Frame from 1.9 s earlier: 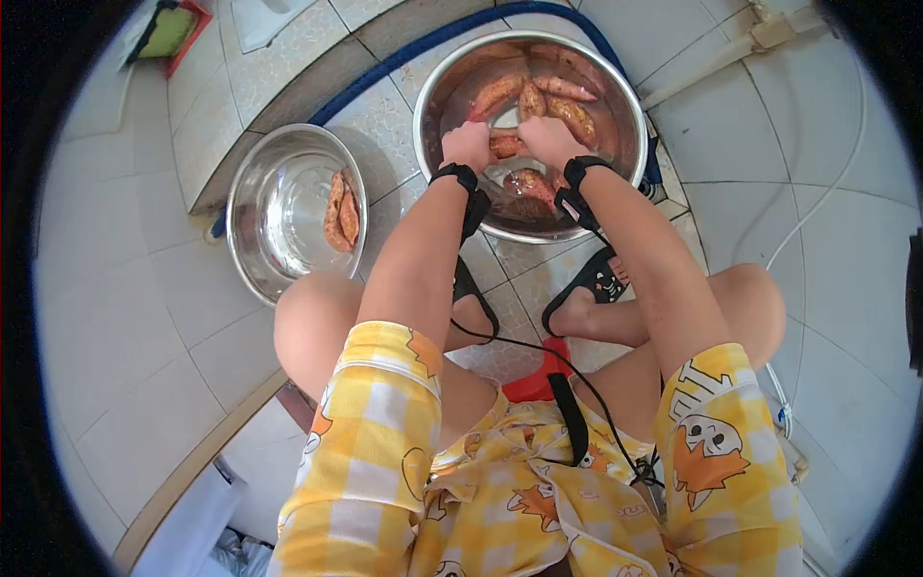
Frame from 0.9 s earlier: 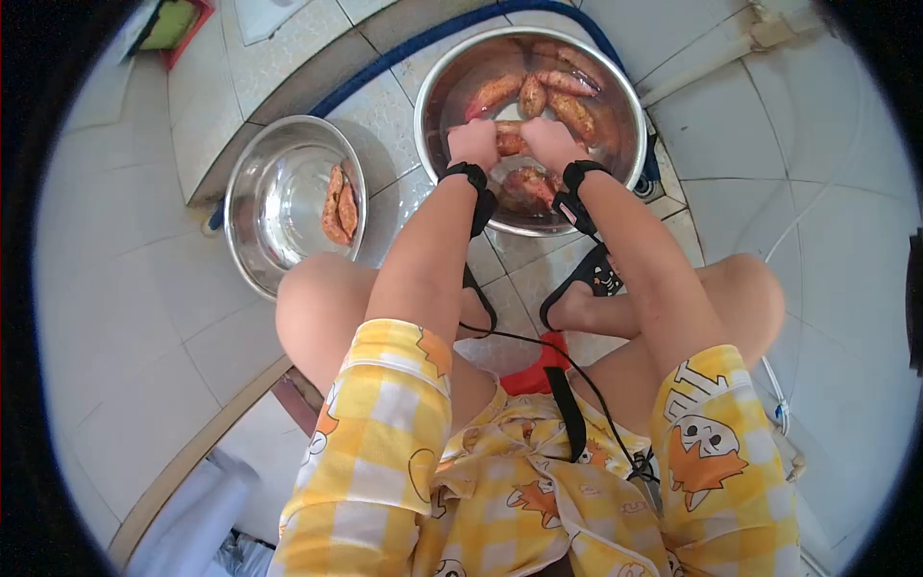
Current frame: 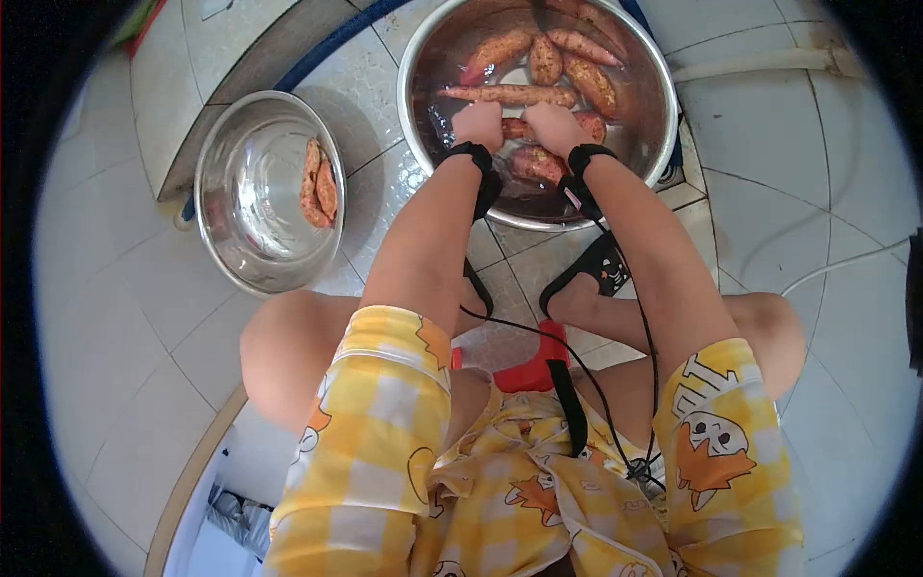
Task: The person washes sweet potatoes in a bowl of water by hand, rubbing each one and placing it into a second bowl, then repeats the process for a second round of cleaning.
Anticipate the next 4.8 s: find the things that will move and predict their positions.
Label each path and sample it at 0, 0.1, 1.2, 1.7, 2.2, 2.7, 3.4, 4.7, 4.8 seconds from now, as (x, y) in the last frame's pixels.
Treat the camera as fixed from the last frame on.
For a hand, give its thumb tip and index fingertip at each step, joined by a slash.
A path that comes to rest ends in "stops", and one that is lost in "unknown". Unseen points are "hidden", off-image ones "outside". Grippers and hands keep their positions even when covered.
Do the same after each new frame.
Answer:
orange-red sweet potato: (513, 128) (512, 128) (516, 130) (512, 132) (507, 110) (509, 129) (509, 114) stops

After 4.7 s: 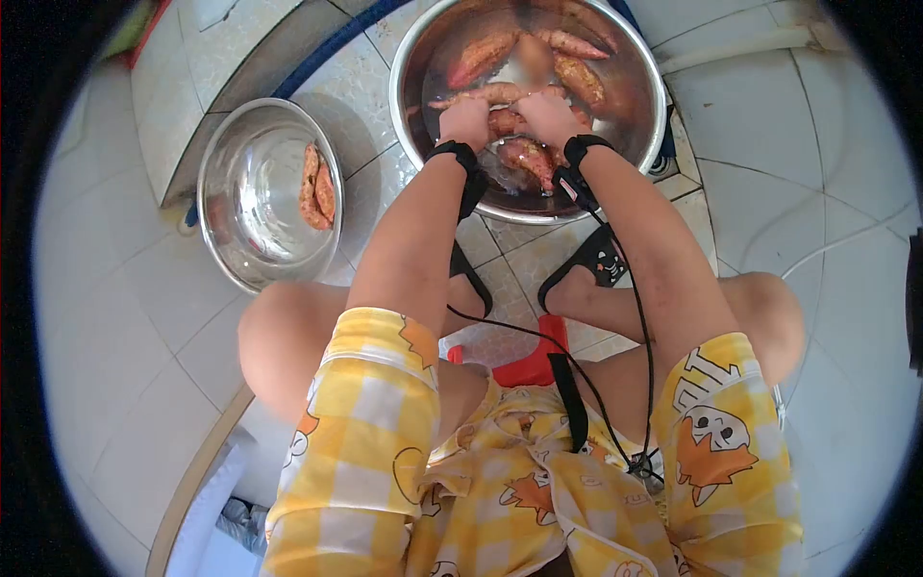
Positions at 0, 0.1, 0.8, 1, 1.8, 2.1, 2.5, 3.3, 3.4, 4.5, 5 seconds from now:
orange-red sweet potato: (502, 123) (502, 117) (491, 111) (499, 120) (492, 97) (494, 94) (507, 127) stops
left hand: (488, 126)/(480, 117) (488, 122)/(477, 113) (480, 128)/(464, 108) (479, 128)/(474, 108) (482, 115)/(467, 91) (480, 119)/(476, 76) (489, 140)/(487, 118) (489, 126)/(490, 109) (494, 128)/(492, 111) (493, 125)/(489, 102) (490, 138)/(486, 123)
right hand: (521, 124)/(525, 115) (524, 119)/(527, 110) (516, 114)/(520, 103) (520, 119)/(523, 112) (514, 103)/(511, 85) (511, 105)/(504, 77) (509, 133)/(508, 114) (512, 135)/(510, 116) (515, 130)/(511, 113) (511, 140)/(517, 122) (518, 131)/(518, 122)

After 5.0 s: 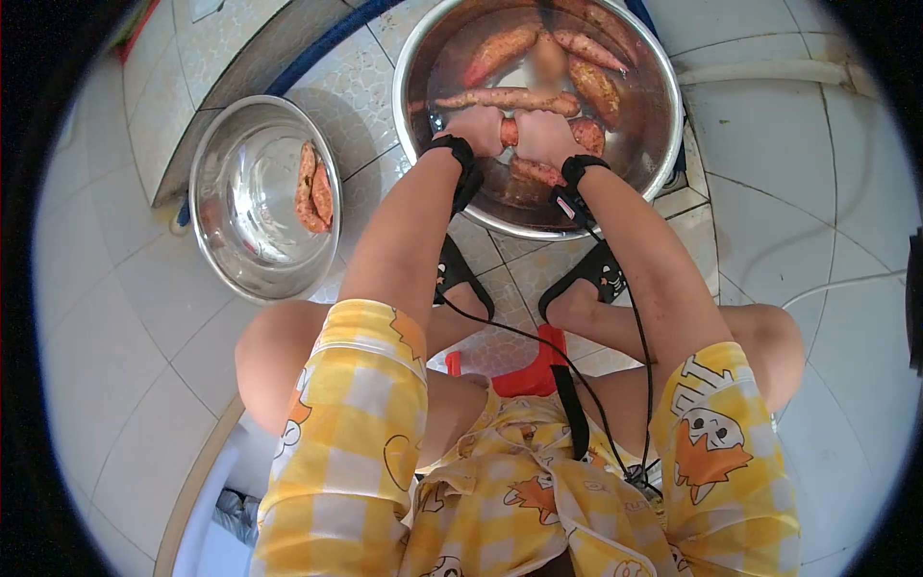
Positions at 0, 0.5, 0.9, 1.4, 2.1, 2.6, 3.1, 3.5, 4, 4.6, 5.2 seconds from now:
left hand: (497, 144)/(493, 128) (508, 138)/(502, 120) (508, 138)/(502, 130) (506, 143)/(499, 126) (495, 141)/(479, 130) (498, 132)/(495, 116) (509, 152)/(489, 139) (507, 134)/(502, 112) (509, 144)/(499, 131) (503, 125)/(499, 109) (521, 142)/(501, 128)
right hand: (526, 139)/(526, 128) (520, 132)/(519, 115) (523, 132)/(522, 130) (517, 129)/(517, 119) (527, 130)/(523, 117) (522, 139)/(526, 123) (532, 124)/(527, 116) (527, 139)/(529, 126) (531, 127)/(531, 124) (517, 133)/(515, 112) (522, 133)/(524, 127)

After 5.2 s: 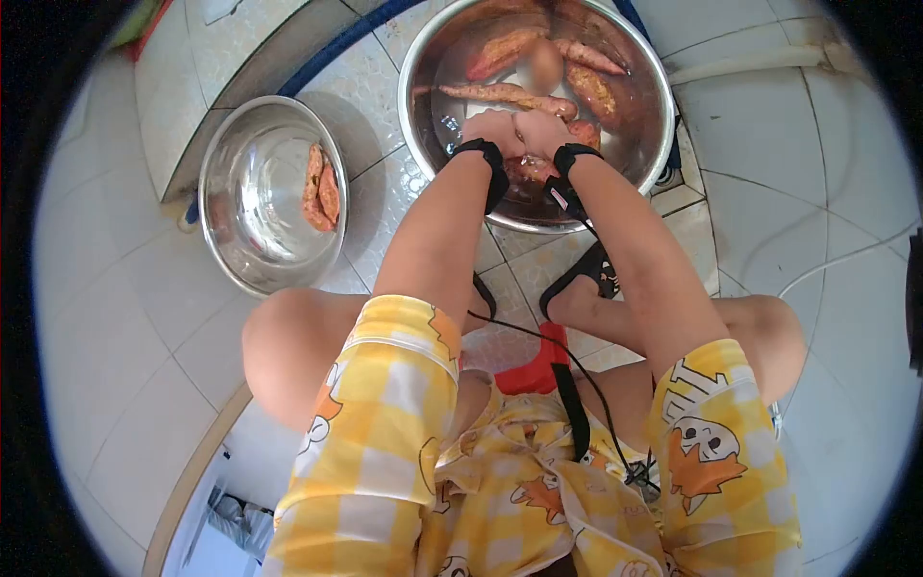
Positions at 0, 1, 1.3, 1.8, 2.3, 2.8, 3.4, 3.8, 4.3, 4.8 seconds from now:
left hand: (520, 144)/(501, 131) (505, 126)/(504, 110) (520, 144)/(508, 128) (512, 135)/(505, 120) (520, 149)/(507, 138) (511, 132)/(507, 120) (511, 149)/(505, 139) (507, 126)/(510, 111) (522, 156)/(513, 137) (500, 131)/(497, 128)

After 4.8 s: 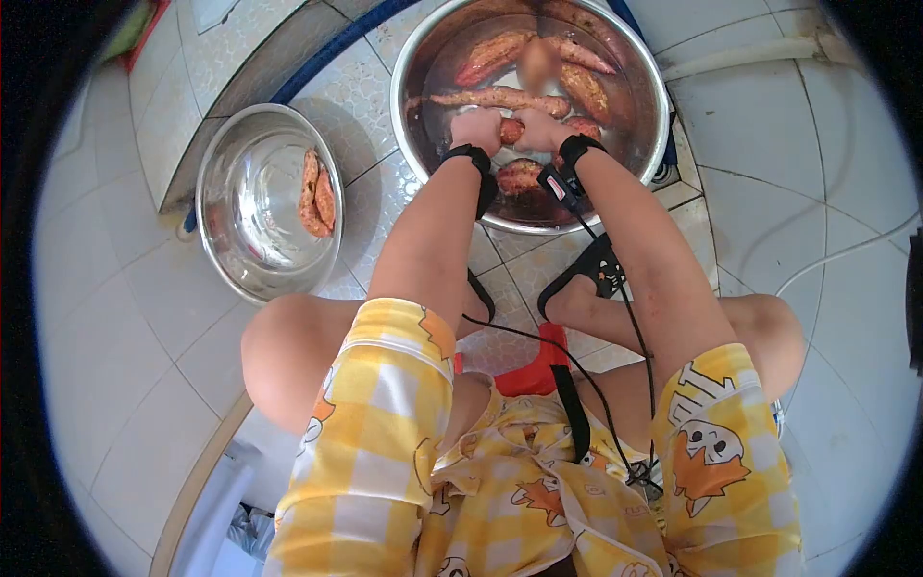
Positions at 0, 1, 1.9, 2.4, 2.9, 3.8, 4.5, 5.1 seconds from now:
left hand: (493, 132)/(490, 129) (501, 145)/(498, 126) (499, 144)/(491, 134) (484, 143)/(479, 132) (494, 129)/(496, 113) (500, 152)/(488, 136) (479, 134)/(476, 122) (476, 139)/(474, 122)
right hand: (519, 148)/(515, 126) (513, 155)/(518, 134) (513, 145)/(517, 130) (512, 143)/(506, 123) (509, 140)/(510, 121) (516, 132)/(507, 119) (537, 129)/(536, 129) (538, 129)/(535, 122)

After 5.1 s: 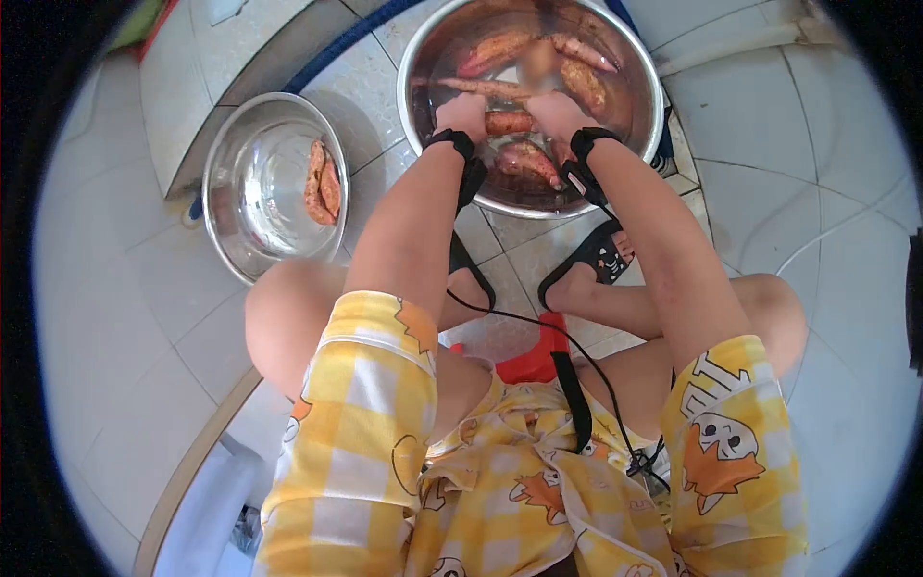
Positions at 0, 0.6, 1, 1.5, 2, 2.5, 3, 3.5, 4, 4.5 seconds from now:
orange-red sweet potato: (506, 123) (507, 120) (510, 130) (511, 111) (505, 113) (508, 130) (503, 119) (506, 121) (511, 115) (494, 79)
left hand: (480, 128)/(478, 112) (478, 130)/(473, 110) (483, 124)/(483, 121) (481, 124)/(476, 102) (475, 121)/(471, 104) (487, 130)/(483, 120) (489, 134)/(486, 107) (494, 120)/(492, 103) (508, 140)/(502, 122) (514, 102)/(499, 106)
right hand: (539, 119)/(536, 114) (542, 111)/(538, 111) (539, 124)/(536, 124) (544, 102)/(543, 103) (540, 107)/(537, 109) (539, 125)/(534, 126) (511, 147)/(518, 120) (514, 132)/(515, 120) (525, 111)/(522, 105) (549, 72)/(550, 56)

